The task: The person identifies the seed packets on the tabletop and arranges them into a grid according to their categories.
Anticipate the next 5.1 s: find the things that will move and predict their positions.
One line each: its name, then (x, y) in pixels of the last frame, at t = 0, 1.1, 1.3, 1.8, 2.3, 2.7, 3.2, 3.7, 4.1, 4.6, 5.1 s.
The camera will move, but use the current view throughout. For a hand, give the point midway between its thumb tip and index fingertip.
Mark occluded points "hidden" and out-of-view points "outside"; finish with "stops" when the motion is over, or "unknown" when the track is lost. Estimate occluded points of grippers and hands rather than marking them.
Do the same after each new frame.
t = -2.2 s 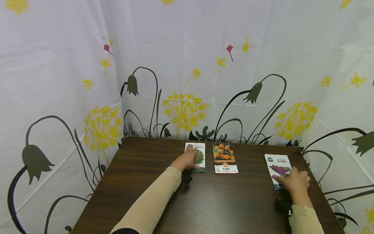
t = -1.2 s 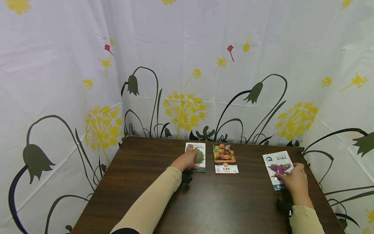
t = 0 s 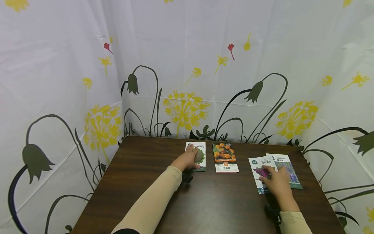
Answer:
white seed packet with purple leaves: (265, 174) (258, 181) (256, 184) (254, 190) (251, 195) (247, 197) (240, 199) (228, 199) (223, 199) (216, 199) (208, 198)
right hand: (253, 172) (244, 180) (243, 182) (242, 187) (240, 192) (236, 195) (229, 197) (218, 197) (213, 197) (206, 197) (201, 199)

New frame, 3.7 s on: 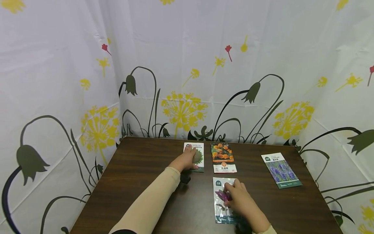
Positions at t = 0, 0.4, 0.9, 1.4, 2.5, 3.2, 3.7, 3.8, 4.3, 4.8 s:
white seed packet with purple leaves: (227, 200) (222, 199) (214, 199) (206, 199) (196, 198) (192, 199) stops
right hand: (216, 197) (211, 197) (204, 197) (199, 200) (187, 197) (185, 198) (186, 196) (186, 195) (195, 189) (205, 183)

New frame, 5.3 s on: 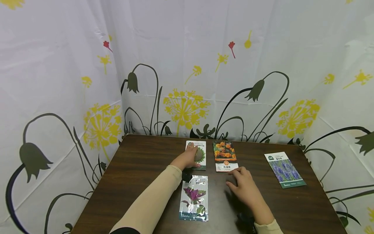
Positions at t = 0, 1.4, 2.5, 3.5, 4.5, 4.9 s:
lavender flower seed packet: (285, 170) (285, 170) (285, 170) (277, 177) (275, 179) (273, 182)
right hand: (220, 177) (264, 162) (268, 171) (265, 175) (262, 174) (260, 175)

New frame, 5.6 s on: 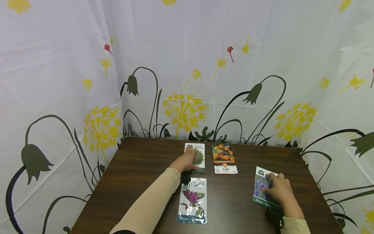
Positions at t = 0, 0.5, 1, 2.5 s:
lavender flower seed packet: (266, 188) (263, 191) (259, 195) hidden
right hand: (255, 181) (251, 185) (246, 188) unknown

